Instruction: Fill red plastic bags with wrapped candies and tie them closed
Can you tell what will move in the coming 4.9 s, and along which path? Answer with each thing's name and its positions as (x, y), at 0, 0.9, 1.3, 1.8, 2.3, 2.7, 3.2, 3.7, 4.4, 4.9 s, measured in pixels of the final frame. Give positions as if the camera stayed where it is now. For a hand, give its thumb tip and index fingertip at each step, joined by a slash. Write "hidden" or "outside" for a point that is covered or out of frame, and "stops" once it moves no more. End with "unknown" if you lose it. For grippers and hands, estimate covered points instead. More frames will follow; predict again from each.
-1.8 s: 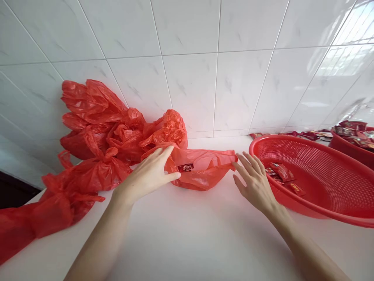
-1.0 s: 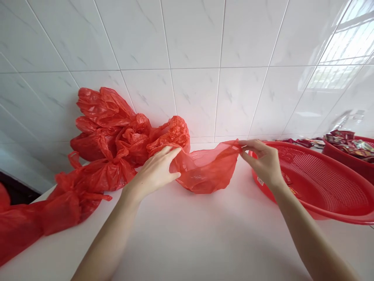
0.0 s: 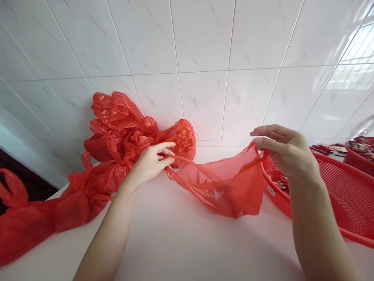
red plastic bag with candies: (225, 185) (215, 185) (214, 183) (216, 184) (214, 182) (218, 180) (219, 180) (219, 177) (225, 170) (230, 170)
left hand: (175, 157)/(176, 144) (223, 150)/(218, 133) (216, 138)/(216, 128) (221, 145)/(211, 129) (210, 146)/(216, 147) (225, 144)/(218, 144) (222, 139)/(215, 155) (218, 135)/(225, 133) (199, 137)/(201, 123) (204, 153)/(201, 133)
right hand: (254, 139)/(257, 134) (240, 157)/(232, 139) (226, 159)/(218, 139) (223, 152)/(224, 160) (230, 145)/(228, 159) (228, 143)/(233, 159) (232, 141)/(235, 158) (220, 151)/(220, 157) (245, 132)/(242, 143) (247, 130)/(241, 140)

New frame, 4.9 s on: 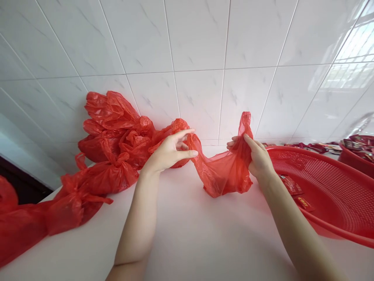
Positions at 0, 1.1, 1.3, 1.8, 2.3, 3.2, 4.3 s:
red plastic bag with candies: (225, 170) (211, 184) (212, 180) (215, 183) (214, 179) (217, 172) (215, 183)
left hand: (198, 154)/(196, 133) (195, 131)/(192, 140) (206, 145)/(206, 145) (215, 145)/(216, 149) (220, 141)/(216, 160) (209, 145)/(213, 142) (230, 157)/(234, 150)
right hand: (242, 130)/(236, 140) (229, 137)/(226, 150) (222, 141)/(222, 154) (213, 163)/(226, 165) (224, 158)/(217, 150) (231, 156)/(231, 160) (226, 146)/(228, 150)

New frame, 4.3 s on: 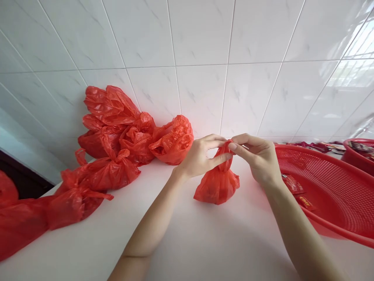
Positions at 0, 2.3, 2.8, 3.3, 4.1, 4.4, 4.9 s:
red plastic bag with candies: (217, 181) hidden hidden (56, 181) stops
red plastic bag: hidden hidden hidden (177, 132) (168, 112) (163, 103) (219, 122)
right hand: (229, 143)/(231, 147) (304, 169)/(285, 154) (294, 172)/(276, 155) unknown

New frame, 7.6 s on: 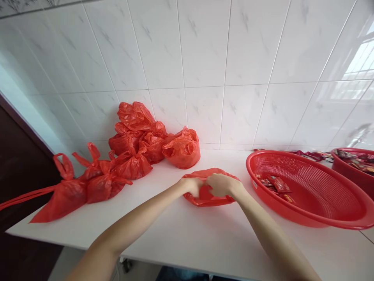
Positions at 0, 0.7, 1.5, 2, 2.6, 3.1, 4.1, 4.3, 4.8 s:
red plastic bag: (210, 188) (213, 190) (216, 185) (217, 187) (219, 190) (220, 190) (224, 187) stops
handful of wrapped candies: (276, 184) (276, 184) (276, 184) (276, 184) (276, 184) (276, 184) (278, 181) (278, 180) (284, 159)
left hand: (203, 194)/(202, 187) (201, 192)/(207, 191) (199, 185)/(194, 190) (196, 187)/(203, 184) (200, 190)/(207, 186) (203, 191)/(211, 184) (204, 187)/(210, 182) stops
right hand: (214, 189)/(216, 198) (231, 199)/(234, 202) (222, 193)/(233, 196) (225, 198)/(234, 197) (230, 197)/(239, 197) (232, 196)/(232, 194) unknown

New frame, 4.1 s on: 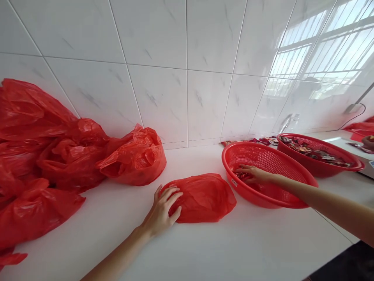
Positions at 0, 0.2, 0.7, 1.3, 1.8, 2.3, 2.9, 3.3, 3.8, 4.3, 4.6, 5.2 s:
red plastic bag: (202, 198) (202, 198) (202, 198) (199, 203) (196, 200) (195, 189) stops
handful of wrapped candies: (248, 174) (248, 174) (255, 154) (195, 195) (196, 195) (198, 190) (194, 187) stops
red and gold candy packet: hidden hidden hidden hidden (209, 183) (213, 181) (212, 179) (210, 179) (208, 182) (204, 186) (200, 178) (199, 191)
left hand: (178, 205)/(184, 195) (178, 205)/(184, 196) (178, 205)/(185, 197) (178, 206)/(183, 191) (179, 207)/(189, 195) (188, 193)/(193, 188) (185, 196)/(189, 196) (186, 191)/(189, 181) (191, 186)/(192, 181) (203, 189)/(203, 184) (203, 188)/(204, 182) (196, 180)/(198, 183)

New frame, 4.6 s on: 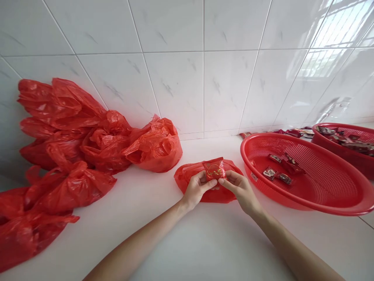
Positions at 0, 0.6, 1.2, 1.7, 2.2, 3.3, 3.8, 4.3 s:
red and gold candy packet: (214, 169) (214, 182) (218, 181) (215, 175) (217, 175) (214, 181) (217, 178) (217, 178)
left hand: (218, 179)/(219, 174) (211, 171)/(212, 175) (218, 182)/(220, 178) (216, 178)/(218, 176) (218, 182)/(218, 178) (207, 185)/(211, 175) (210, 186)/(213, 176) (216, 193)/(224, 195)
right hand: (220, 178)/(218, 176) (223, 174)/(225, 182) (228, 170)/(228, 175) (223, 175)/(225, 181) (223, 175)/(222, 175) (218, 190)/(212, 182) (238, 168)/(231, 160) (271, 177)/(275, 169)

